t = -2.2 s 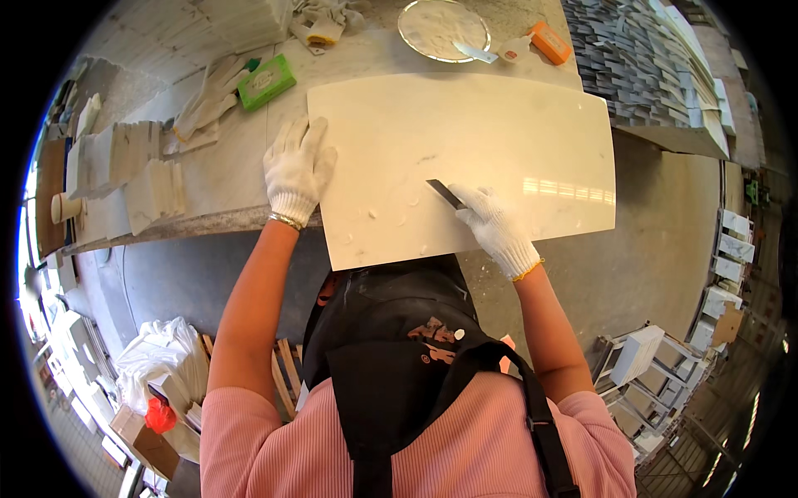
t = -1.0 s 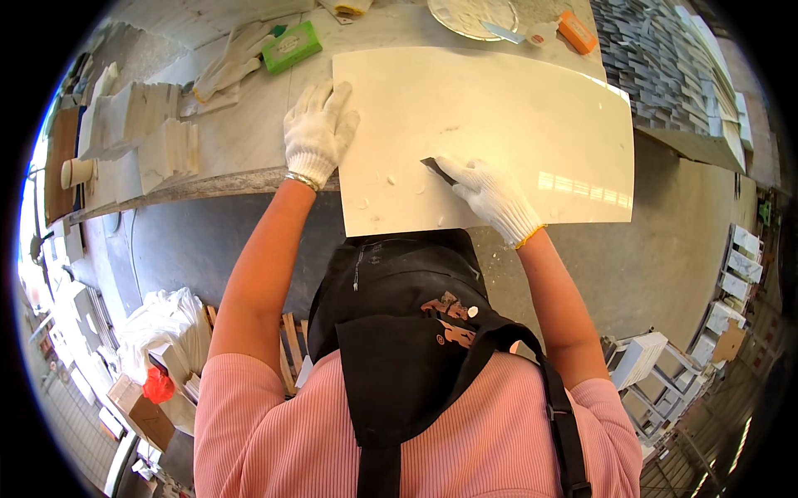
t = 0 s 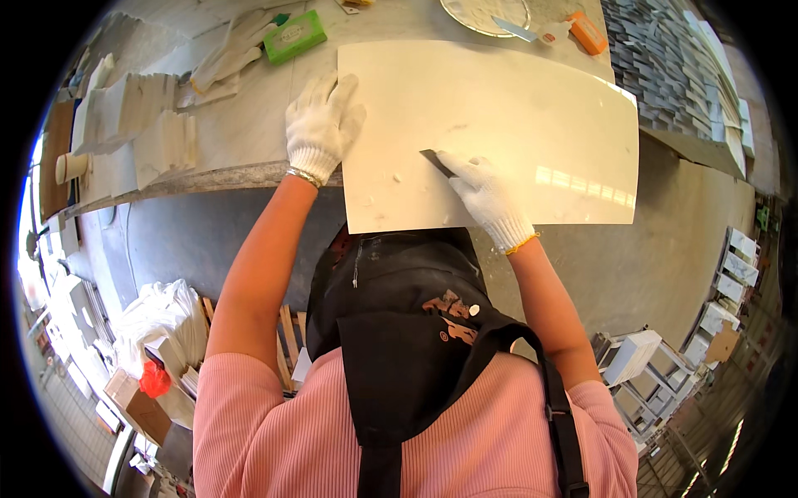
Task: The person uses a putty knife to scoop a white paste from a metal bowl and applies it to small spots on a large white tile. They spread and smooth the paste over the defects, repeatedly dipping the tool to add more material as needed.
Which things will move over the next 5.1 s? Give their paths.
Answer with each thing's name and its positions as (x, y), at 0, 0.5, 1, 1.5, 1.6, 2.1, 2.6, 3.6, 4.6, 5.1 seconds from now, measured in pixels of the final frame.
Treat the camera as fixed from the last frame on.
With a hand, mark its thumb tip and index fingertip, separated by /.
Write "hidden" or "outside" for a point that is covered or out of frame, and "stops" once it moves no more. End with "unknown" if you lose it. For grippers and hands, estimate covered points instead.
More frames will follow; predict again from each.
flat metal scraper blade: (439, 163) (422, 171) (424, 211) (413, 187) (423, 183) (385, 159) (383, 192) (366, 183) (373, 190) (368, 196)
right hand: (456, 180)/(441, 156) (445, 187)/(428, 164) (449, 210)/(426, 193) (437, 199)/(421, 176) (440, 198)/(423, 176) (409, 172)/(390, 151) (408, 198)/(386, 182) (401, 184)/(369, 176) (403, 197)/(379, 182) (391, 201)/(369, 190)

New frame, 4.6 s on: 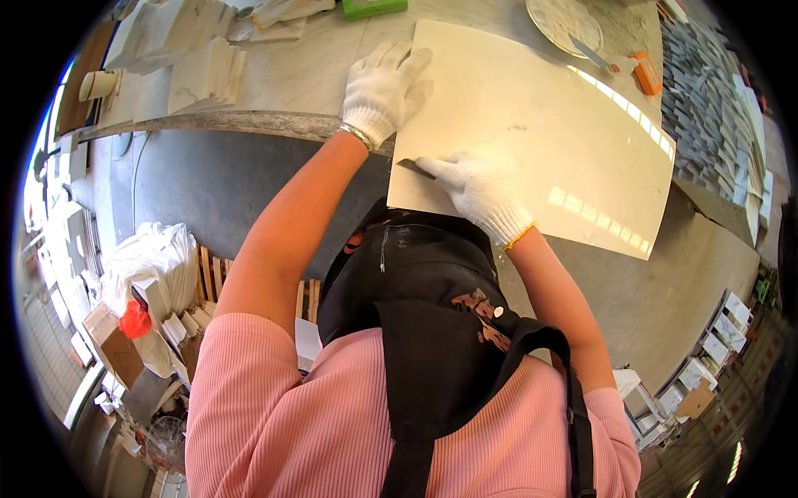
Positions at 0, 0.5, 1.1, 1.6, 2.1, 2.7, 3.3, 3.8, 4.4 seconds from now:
flat metal scraper blade: (418, 168) (412, 173) (557, 225) (570, 214) (466, 170) (427, 146) (419, 181) (532, 226) (572, 279)
left hand: (428, 85)/(426, 53) (428, 85)/(426, 54) (430, 127)/(432, 82) (510, 288)/(521, 274) (383, 213)/(386, 215) (375, 211)/(377, 208) (365, 195)/(364, 188) (438, 197)/(440, 144) (544, 281)/(535, 261)
right hand: (446, 182)/(425, 161) (434, 183)/(414, 167) (554, 248)/(566, 224) (562, 239)/(576, 214) (477, 192)/(477, 164) (445, 167)/(435, 140) (436, 198)/(427, 171) (528, 254)/(537, 225) (567, 285)/(563, 280)

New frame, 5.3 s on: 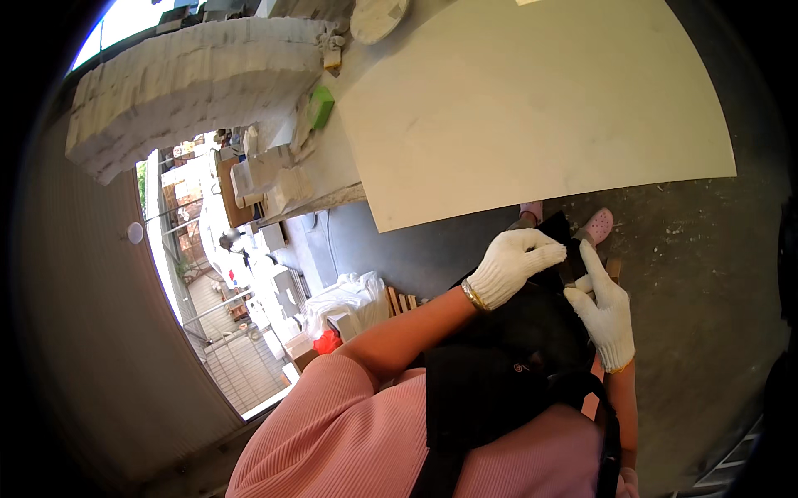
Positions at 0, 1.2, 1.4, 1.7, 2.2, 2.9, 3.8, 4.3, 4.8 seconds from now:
large white marble tile: (524, 97) (528, 109) (522, 106) (540, 106) (540, 108) (527, 122) (522, 117) (533, 112) (528, 113)
flat metal scraper blade: (575, 259) (762, 180) (749, 164) (397, 128) hidden (718, 108) hidden hidden hidden
left hand: (557, 251)/(556, 254) (379, 219)/(396, 218) (384, 213)/(405, 216) (389, 208)/(408, 212) (385, 218)/(411, 220) (476, 210)/(502, 212) (585, 204)/(592, 204) (590, 197)/(589, 203) (592, 206)/(587, 211)
right hand: (571, 295)/(583, 246) (743, 176)/(735, 159) (725, 172)/(720, 161) (407, 139)/(408, 147) unknown

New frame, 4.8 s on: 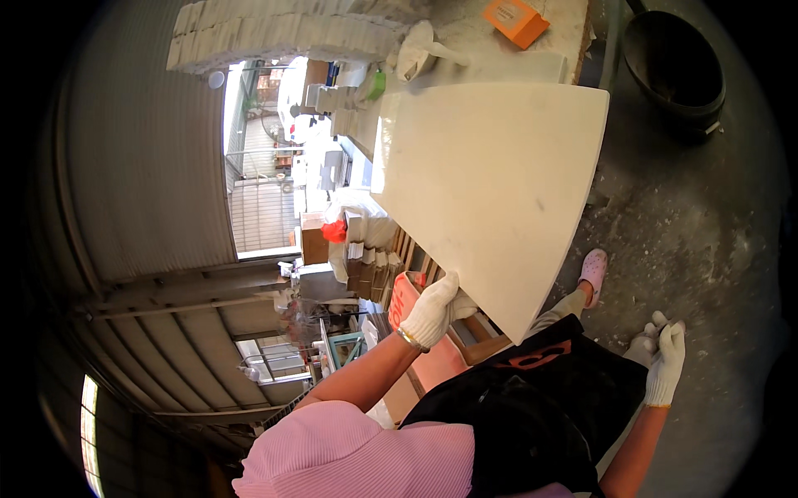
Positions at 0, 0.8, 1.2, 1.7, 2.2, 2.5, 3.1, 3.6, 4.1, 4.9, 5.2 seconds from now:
large white marble tile: (484, 184) (486, 183) (487, 185) (490, 180) (486, 182) (485, 181) (489, 180) (468, 161) (470, 155) (470, 159) (460, 166)
flat metal scraper blade: hidden hidden hidden hidden hidden hidden (678, 315) (447, 154) (436, 148) stops
left hand: (453, 272)/(477, 271) (452, 271)/(474, 270) (453, 272)/(477, 272) (453, 268)/(474, 266) (453, 267)/(475, 267) (458, 266)/(481, 269) (435, 236)/(466, 247) (391, 180)/(394, 173) (402, 181)/(400, 170) (403, 183)/(399, 169) (407, 199)/(394, 170)
right hand: (670, 323)/(664, 327) (659, 317)/(655, 326) (655, 316)/(652, 326) (652, 328)/(646, 338) (651, 333)/(646, 343) (653, 337)/(648, 345) (644, 339)/(652, 327) (450, 174)/(454, 153) (439, 161)/(442, 142) stops

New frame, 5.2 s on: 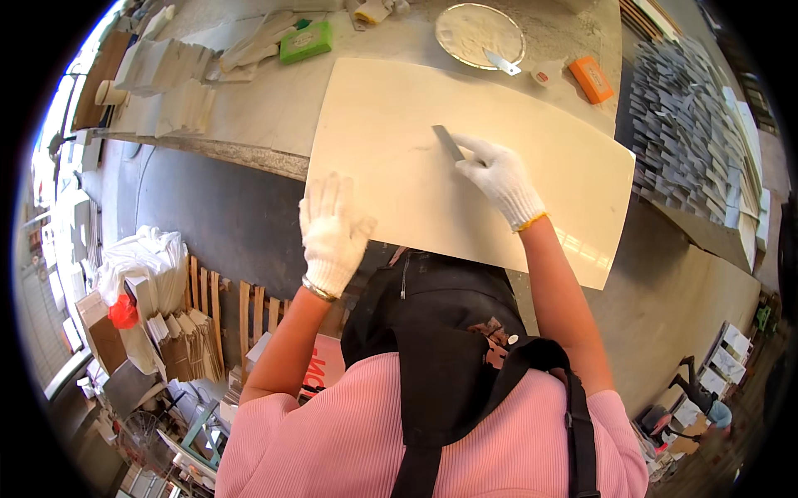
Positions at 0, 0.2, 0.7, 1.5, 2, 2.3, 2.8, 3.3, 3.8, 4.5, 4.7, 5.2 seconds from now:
flat metal scraper blade: (449, 144) (549, 176) (571, 201) (549, 159) (491, 83) (506, 77) (494, 75) (494, 75) (512, 129) (490, 189) (486, 177) (484, 167)
left hand: (366, 220)/(344, 178) (433, 253)/(428, 201) (470, 189)/(467, 140) (365, 151)/(350, 112) (384, 118)/(368, 82) (381, 120)/(366, 84) unknown
right hand: (464, 167)/(458, 136) (552, 198)/(554, 173) (573, 220)/(567, 215) (555, 181)/(547, 174) (505, 98)/(504, 91) (517, 93)/(514, 86) (505, 87)/(504, 84) (507, 85)/(505, 79) (528, 148)/(526, 138) (505, 204)/(502, 195) (498, 194)/(495, 185) (498, 188)/(498, 175)

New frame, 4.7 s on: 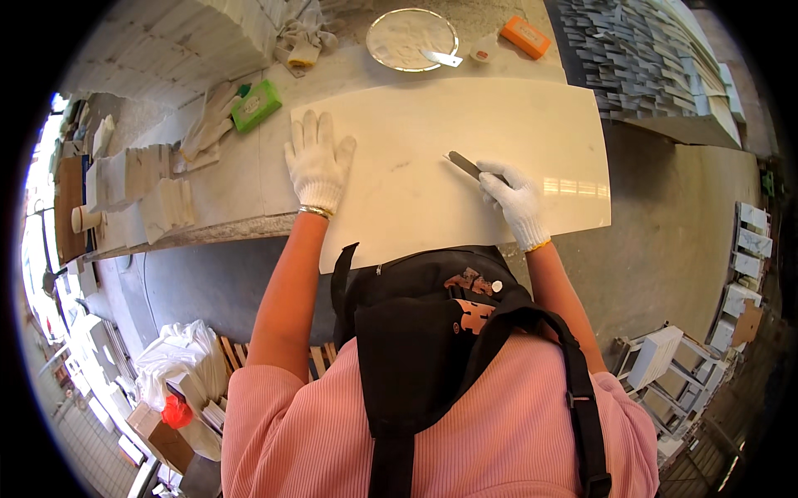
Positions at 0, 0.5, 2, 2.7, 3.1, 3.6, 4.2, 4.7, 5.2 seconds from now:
flat metal scraper blade: (468, 166) (463, 158) (452, 167) (451, 164) (482, 163) (536, 206) (529, 220) (521, 221) (520, 220)
right hand: (484, 177)/(478, 170) (483, 172)/(478, 160) (466, 186)/(460, 168) (464, 184)/(459, 165) (491, 179)/(493, 149) (544, 219)/(540, 215) (537, 230)/(531, 229) (531, 231)/(525, 230) (529, 229)/(523, 229)

